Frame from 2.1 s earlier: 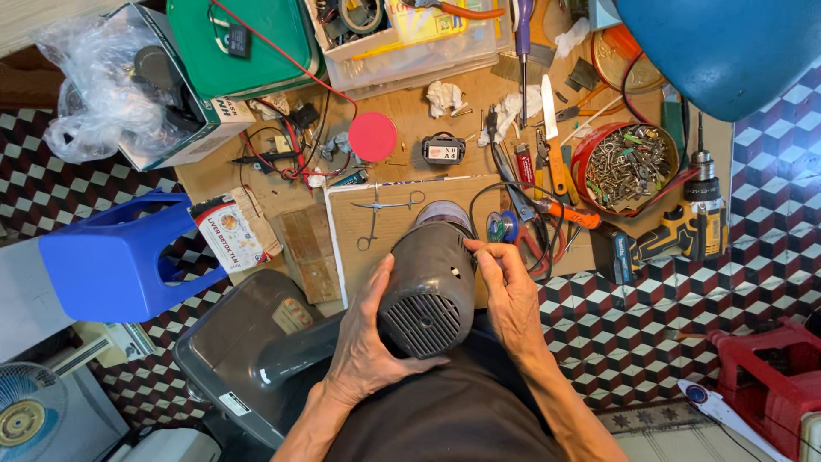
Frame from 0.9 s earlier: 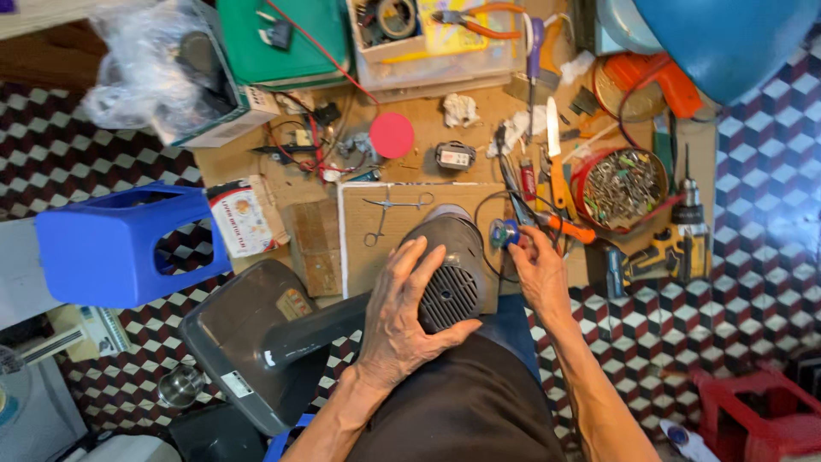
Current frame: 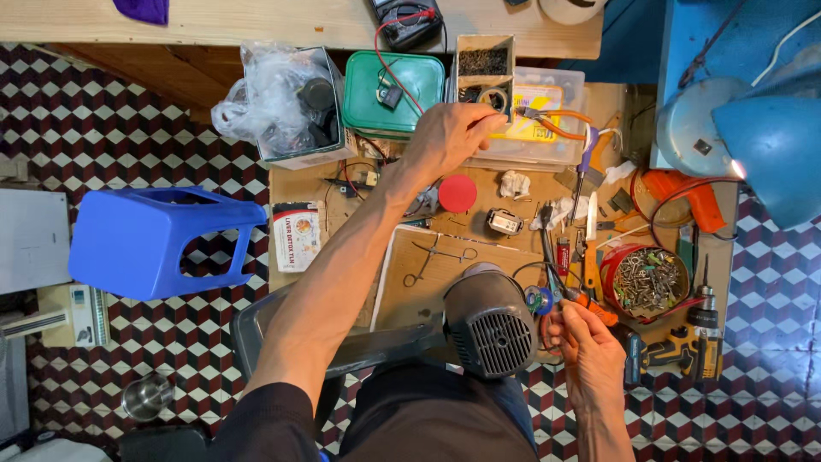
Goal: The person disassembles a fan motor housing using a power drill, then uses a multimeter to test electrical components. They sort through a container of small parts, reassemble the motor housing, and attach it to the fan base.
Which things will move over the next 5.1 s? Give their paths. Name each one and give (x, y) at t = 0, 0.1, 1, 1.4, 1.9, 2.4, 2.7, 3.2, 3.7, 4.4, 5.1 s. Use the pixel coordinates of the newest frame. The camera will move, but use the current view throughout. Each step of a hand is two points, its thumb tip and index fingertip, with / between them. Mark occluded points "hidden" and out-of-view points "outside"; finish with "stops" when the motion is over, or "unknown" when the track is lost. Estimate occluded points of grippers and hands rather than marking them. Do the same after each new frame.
blue solder spool: (539, 300) (539, 300) (539, 300) (539, 300) (539, 300) (539, 300) (539, 300) (529, 335) (518, 375) (456, 309) hidden
black flashlight with white label: (504, 222) (504, 222) (504, 222) (504, 222) (504, 222) (504, 222) (504, 222) (504, 222) (504, 222) (504, 222) (573, 254)
small metal screw: (562, 300) (559, 305) (603, 326) (654, 342) (690, 371) (726, 400) (728, 385) (771, 408) (753, 398) hidden hidden
left hand: (499, 121)/(493, 130) (457, 134)/(456, 157) (457, 244)/(451, 230) (499, 297)/(495, 277) outside/(743, 461) (653, 459)/(636, 459) (632, 416)/(637, 393) (617, 356)/(626, 338) (589, 435)/(562, 414) (492, 339)/(465, 329) (637, 375)/(652, 319)
right hand: (571, 310)/(561, 301) (571, 321)/(564, 309) (616, 335)/(606, 321) (672, 358)/(652, 342) (766, 387)/(746, 371) (740, 408)/(725, 394) (750, 399)/(726, 379) (791, 423)/(773, 405) (773, 411)/(753, 394) (582, 270)/(591, 239) (650, 330)/(635, 270)

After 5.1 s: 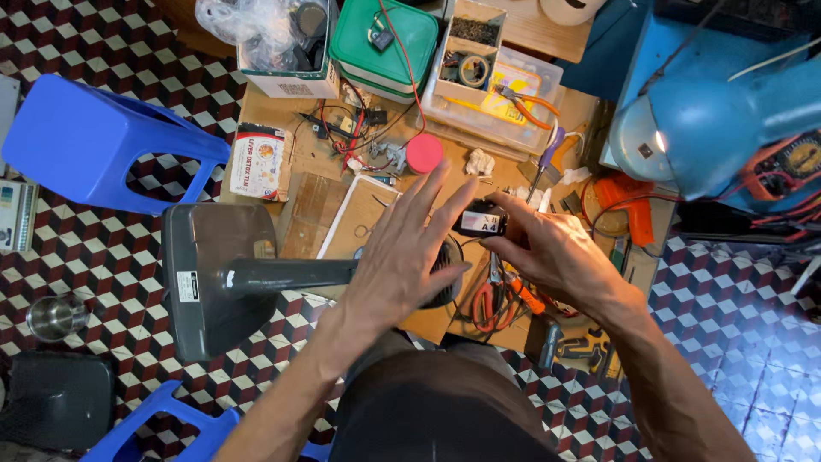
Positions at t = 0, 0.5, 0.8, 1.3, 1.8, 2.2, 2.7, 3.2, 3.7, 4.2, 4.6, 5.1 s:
black flashlight with white label: (481, 221) (364, 267) (384, 270) (398, 290) (402, 290) (426, 295) (473, 318) (557, 290) (570, 296) (562, 305) (538, 298) (531, 298)
left hand: (460, 265)/(463, 188) (412, 317)/(380, 275) (436, 322)/(393, 270) (437, 333)/(396, 276) (441, 326)/(403, 265) (466, 335)/(436, 272) (520, 359)/(496, 300) (621, 311)/(592, 282) (635, 312)/(605, 286) (619, 313)/(589, 292) (581, 301)/(556, 286) (565, 304)/(543, 283)
right hand: (492, 246)/(495, 194) (529, 300)/(523, 279) (480, 338)/(479, 308) (461, 332)/(457, 304) (508, 295)/(496, 285) (511, 303)/(503, 293) (540, 336)/(534, 323) (647, 325)/(644, 316) (626, 299)/(622, 293) (600, 297)/(596, 294) (604, 293)/(606, 293) (612, 301)/(609, 302)

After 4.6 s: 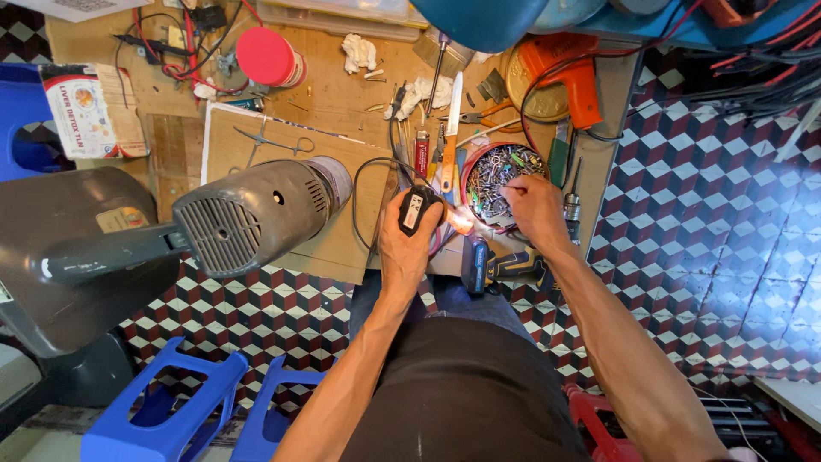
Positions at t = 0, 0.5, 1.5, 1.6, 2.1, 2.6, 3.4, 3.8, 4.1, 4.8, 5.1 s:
black flashlight with white label: (416, 210) (407, 210) (445, 220) (454, 214) (464, 212) (379, 226) (368, 209) stops
small metal screw: hidden hidden (517, 186) (521, 188) (536, 191) (541, 196) (495, 253) (478, 246) (467, 242) (469, 249) (465, 250)
left hand: (435, 209)/(412, 193) (421, 215)/(394, 193) (456, 235)/(429, 199) (465, 230)/(438, 192) (481, 229)/(455, 196) (401, 233)/(372, 210) (484, 275)/(490, 243) (471, 258)/(472, 245) (460, 253)/(460, 241) (463, 257)/(463, 248) (460, 257)/(460, 249)
right hand: (501, 190)/(508, 188) (512, 197)/(513, 199) (518, 194)/(516, 190) (525, 192)/(520, 189) (540, 191)/(534, 199) (546, 196)/(539, 199) (505, 260)/(499, 257) (509, 243)/(502, 236) (498, 207)/(481, 195) (516, 217)/(504, 198) (510, 214)/(503, 203)

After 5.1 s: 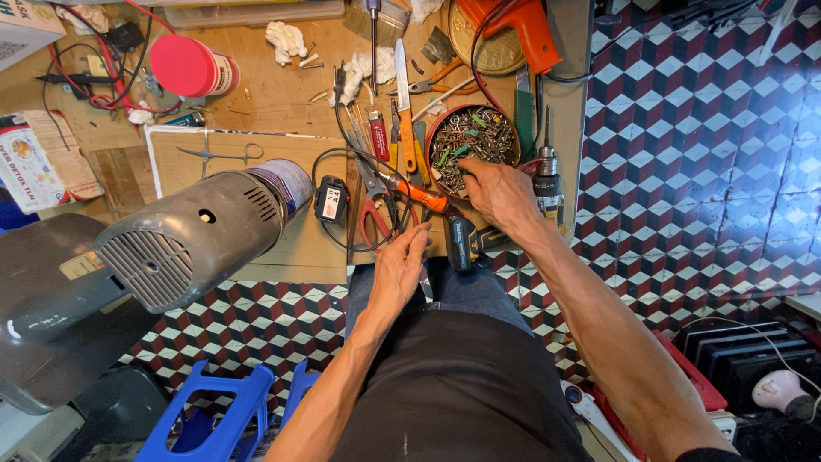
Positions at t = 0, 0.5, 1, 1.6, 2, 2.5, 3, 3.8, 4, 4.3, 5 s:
small metal screw: (430, 223) (430, 225) (426, 231) (420, 229) (418, 228) (414, 208) (447, 157) (449, 152) (453, 150) (459, 147) (451, 145)
small metal screw: hidden hidden hidden hidden hidden (465, 169) (476, 162) (462, 145) (460, 143) stops
left hand: (423, 232)/(426, 223) (423, 235)/(425, 225) (418, 241)/(421, 230) (414, 238)/(416, 228) (411, 237)/(414, 228) (406, 219)/(411, 212) (440, 173)/(443, 158) (442, 160)/(450, 156) (446, 158)/(456, 156) (456, 157)/(468, 152) (445, 157)/(448, 149)
right hand: (471, 176)/(464, 165) (470, 181)/(455, 166) (489, 186)/(473, 171) (482, 179)/(470, 163) (458, 191)/(464, 191) (468, 170)/(466, 167) (490, 166)/(484, 166) (472, 152)/(462, 147) (469, 152)/(461, 143) (467, 146)/(465, 139) (465, 144)/(463, 136)

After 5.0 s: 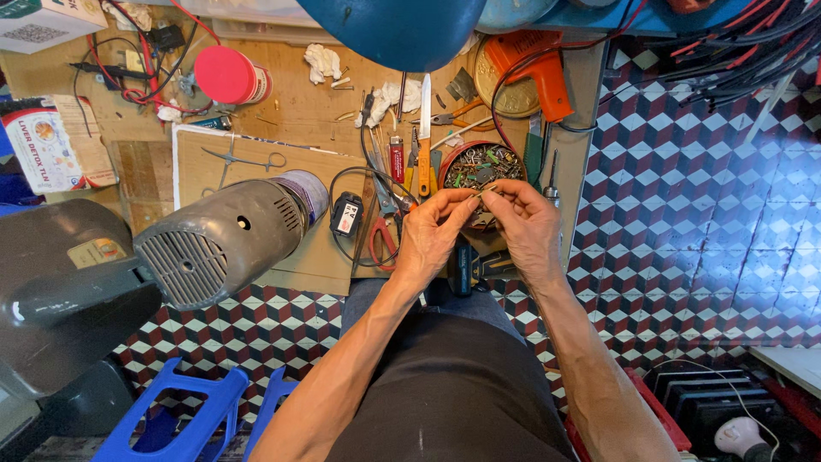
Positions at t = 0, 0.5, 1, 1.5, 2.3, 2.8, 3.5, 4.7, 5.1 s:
left hand: (472, 205)/(473, 196) (458, 208)/(460, 194) (464, 215)/(473, 196) (467, 208)/(477, 196) (486, 242)/(485, 235) (506, 238)/(495, 238) (479, 234)/(495, 212) (468, 227)/(471, 208) (466, 206)/(489, 175)
right hand: (491, 194)/(488, 186) (493, 194)/(477, 190) (486, 203)/(475, 207) (485, 207)/(476, 214) (511, 239)/(506, 216) (528, 249)/(529, 226) (515, 225)/(509, 212) (500, 229)/(491, 217) (513, 220)/(514, 203)

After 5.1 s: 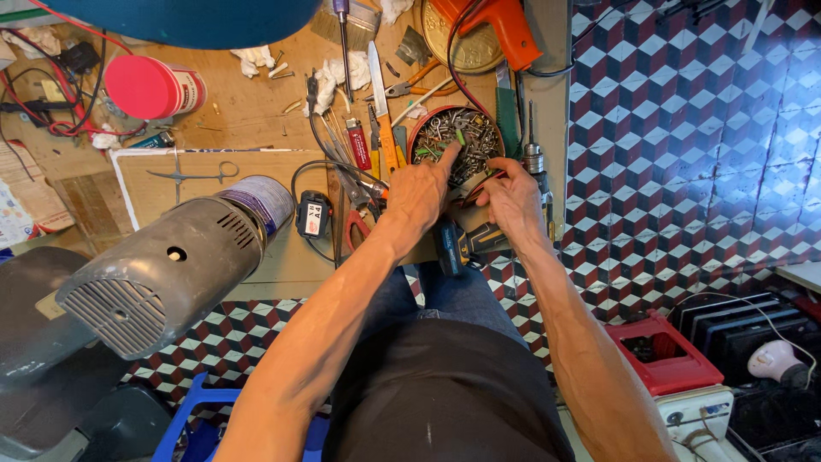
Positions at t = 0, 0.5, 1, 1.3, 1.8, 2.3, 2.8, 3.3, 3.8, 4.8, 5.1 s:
left hand: (436, 176)/(454, 136) (431, 200)/(439, 157) (449, 170)/(451, 156) (446, 177)/(443, 172) (456, 179)/(466, 128) (446, 195)/(455, 158) (443, 210)/(450, 163) (440, 187)/(440, 170) (445, 163)/(446, 137) (438, 200)/(447, 167) (442, 191)/(441, 150)
right hand: (488, 182)/(488, 163) (497, 175)/(489, 164) (485, 181)/(479, 175) (494, 181)/(487, 173) (490, 170)/(495, 138) (486, 171)/(485, 153) (486, 140)/(489, 120) (501, 137)/(506, 133) (480, 162)/(484, 158) (487, 139)/(481, 112) (482, 152)/(477, 130)

